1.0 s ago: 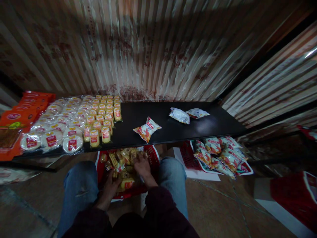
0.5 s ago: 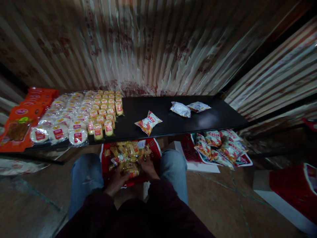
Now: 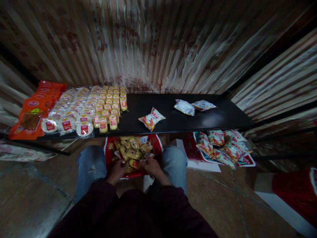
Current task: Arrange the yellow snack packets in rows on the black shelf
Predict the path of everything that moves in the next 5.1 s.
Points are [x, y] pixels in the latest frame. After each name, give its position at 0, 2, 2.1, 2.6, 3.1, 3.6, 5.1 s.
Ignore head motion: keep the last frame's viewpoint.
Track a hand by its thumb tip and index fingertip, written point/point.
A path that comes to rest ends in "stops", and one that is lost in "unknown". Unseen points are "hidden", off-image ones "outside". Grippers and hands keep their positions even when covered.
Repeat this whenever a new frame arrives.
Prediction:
left hand: [130, 165]/[127, 160] [121, 152]/[120, 147] [123, 152]/[122, 148] [130, 158]/[129, 156] [129, 156]/[127, 153] stops
right hand: [142, 161]/[142, 157] [132, 155]/[132, 148] [132, 156]/[132, 149] [135, 151]/[137, 146] [134, 157]/[133, 152] [132, 158]/[132, 152] [130, 160]/[129, 153]

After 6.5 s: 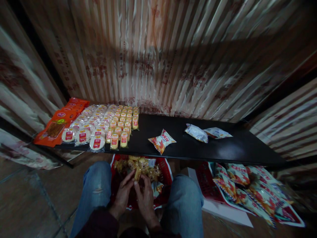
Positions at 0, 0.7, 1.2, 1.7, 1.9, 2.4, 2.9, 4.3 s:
yellow snack packet with red label: [137, 173] [140, 162] [139, 147] [140, 135] [139, 133] [138, 128] stops
left hand: [135, 179]/[136, 171] [136, 172]/[135, 164] [135, 157]/[136, 148] [137, 145]/[138, 139] [138, 142]/[138, 137] [138, 137]/[139, 132] stops
right hand: [137, 182]/[140, 176] [140, 171]/[141, 164] [141, 152]/[143, 146] [142, 141]/[142, 134] [141, 138]/[142, 132] [141, 135]/[140, 128] [139, 133]/[138, 127] [141, 136]/[140, 129]

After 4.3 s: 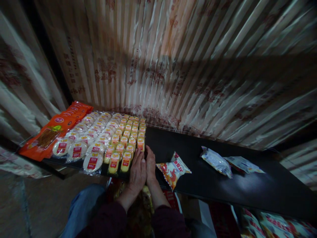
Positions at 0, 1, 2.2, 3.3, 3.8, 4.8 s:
yellow snack packet with red label: hidden hidden hidden [134, 231] [134, 231] [128, 225]
left hand: [143, 160]/[143, 152] [122, 173]/[120, 158] [121, 164]/[118, 150] [126, 195]/[129, 180] [133, 231]/[135, 210] [126, 229]/[129, 211]
right hand: [146, 156]/[145, 147] [131, 161]/[134, 152] [128, 158]/[134, 148] [163, 208]/[163, 196] [150, 221]/[151, 209] [152, 227]/[149, 212]

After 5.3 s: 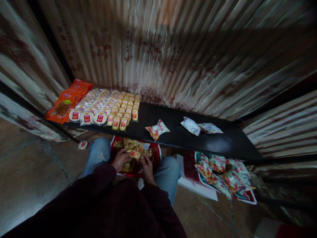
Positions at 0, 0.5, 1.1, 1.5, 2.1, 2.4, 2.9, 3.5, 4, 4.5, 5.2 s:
yellow snack packet with red label: [134, 154] [138, 155] [136, 153] [135, 153] [133, 154] [134, 154] [137, 143] [140, 128] [139, 124] [138, 119] [135, 118]
left hand: [131, 153]/[129, 150] [139, 162]/[139, 157] [136, 155]/[135, 150] [135, 154]/[136, 152] [132, 153]/[134, 150] [133, 153]/[136, 150] [136, 145]/[136, 144] [141, 130]/[138, 128] [139, 130]/[138, 123] [136, 129]/[136, 120] [137, 125]/[137, 119]
right hand: [142, 157]/[142, 153] [144, 153]/[141, 151] [139, 154]/[139, 151] [141, 155]/[139, 152] [140, 154]/[138, 151] [140, 154]/[138, 150] [142, 149]/[139, 145] [150, 129]/[153, 126] [140, 126]/[140, 124] [139, 121]/[139, 118] [138, 120]/[138, 116]

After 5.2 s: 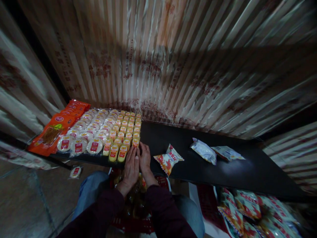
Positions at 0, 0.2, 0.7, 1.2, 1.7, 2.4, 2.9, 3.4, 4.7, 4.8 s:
left hand: [138, 157]/[138, 148] [138, 159]/[138, 148] [137, 160]/[137, 148] [136, 160]/[136, 148] [137, 161]/[138, 150] [137, 162]/[138, 151] [132, 189]/[139, 180] [131, 206]/[134, 191] [129, 204]/[131, 193] [129, 204]/[131, 192]
right hand: [138, 148]/[138, 142] [138, 149]/[139, 142] [144, 141]/[141, 137] [143, 142]/[141, 138] [141, 141]/[139, 136] [142, 144]/[142, 138] [143, 183]/[140, 178] [136, 195]/[136, 184] unknown

